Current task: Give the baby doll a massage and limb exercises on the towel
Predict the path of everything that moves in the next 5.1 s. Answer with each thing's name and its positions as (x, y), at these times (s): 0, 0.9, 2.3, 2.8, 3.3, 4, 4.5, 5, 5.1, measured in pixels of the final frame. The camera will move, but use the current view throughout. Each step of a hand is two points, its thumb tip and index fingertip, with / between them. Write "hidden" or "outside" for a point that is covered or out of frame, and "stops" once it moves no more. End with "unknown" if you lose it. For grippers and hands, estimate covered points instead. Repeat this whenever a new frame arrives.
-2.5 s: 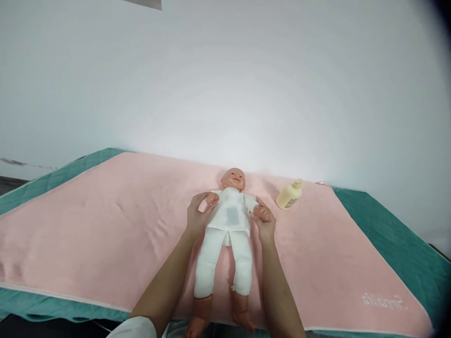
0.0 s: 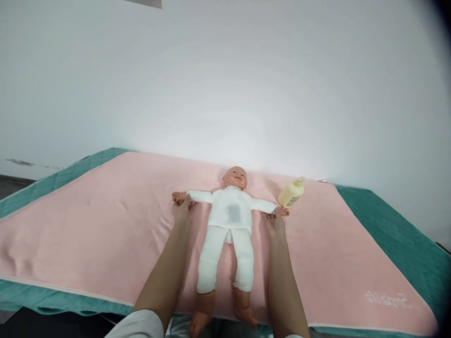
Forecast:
left hand: (190, 195)/(186, 195) (224, 208)/(229, 202) unknown
right hand: (275, 205)/(273, 206) (244, 218)/(240, 211) unknown

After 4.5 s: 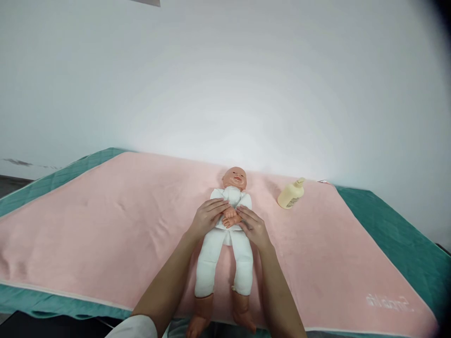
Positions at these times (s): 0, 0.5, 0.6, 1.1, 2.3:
left hand: (221, 211)/(230, 206) (202, 197)/(193, 190) (198, 195)/(188, 188) (188, 198)/(182, 196) (210, 201)/(202, 193)
right hand: (239, 222)/(237, 210) (260, 209)/(266, 199) (267, 208)/(271, 198) (281, 210)/(275, 206) (255, 210)/(266, 201)

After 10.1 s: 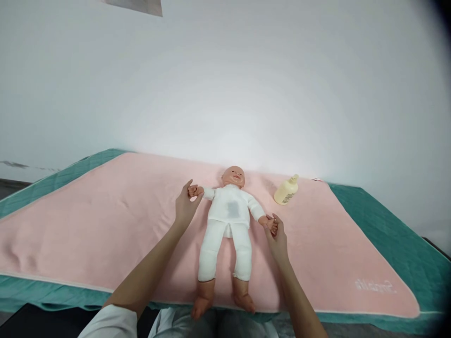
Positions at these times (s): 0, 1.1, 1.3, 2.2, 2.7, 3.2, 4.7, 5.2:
left hand: (201, 194)/(192, 180) (196, 225)/(198, 212) (194, 216)/(187, 204) (218, 181)/(211, 169) (219, 185)/(216, 176) (220, 182)/(215, 176) unknown
right hand: (266, 225)/(273, 214) (262, 237)/(261, 226) (269, 227)/(276, 216) (249, 189)/(253, 176) (244, 185)/(247, 181) (247, 188)/(252, 180) (259, 233)/(259, 219) (255, 235)/(254, 222)

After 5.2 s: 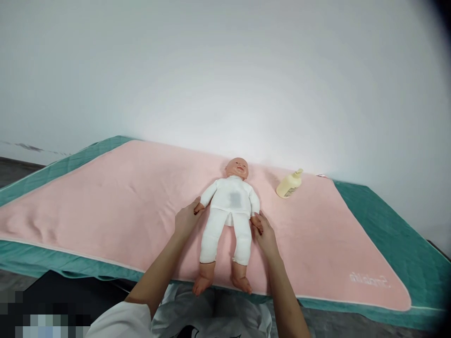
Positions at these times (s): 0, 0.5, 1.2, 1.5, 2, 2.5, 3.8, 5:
left hand: (201, 208)/(198, 197) (200, 204)/(192, 193) (209, 173)/(194, 164) (214, 174)/(205, 160) (216, 176)/(217, 166) (219, 176)/(218, 169) (210, 169)/(202, 164) (202, 204)/(197, 199)
right hand: (254, 225)/(254, 213) (262, 220)/(267, 209) (259, 185)/(269, 175) (256, 181)/(263, 172) (253, 179)/(255, 173) (252, 180)/(253, 176) (261, 183)/(270, 176) (258, 220)/(262, 211)

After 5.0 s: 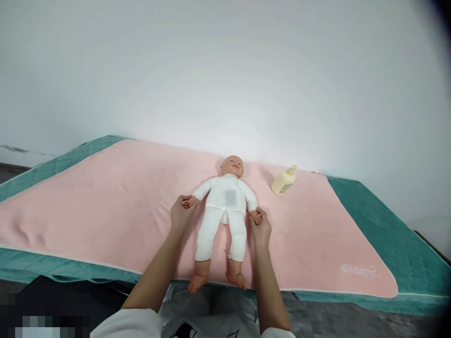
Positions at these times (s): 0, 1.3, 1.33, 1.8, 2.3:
left hand: (197, 203)/(192, 198) (194, 182)/(183, 176) (194, 180)/(184, 174) (211, 171)/(201, 156) (214, 167)/(212, 166)
right hand: (253, 218)/(257, 208) (264, 200)/(276, 195) (264, 198)/(277, 193) (248, 181)/(256, 169) (243, 177)/(247, 172)

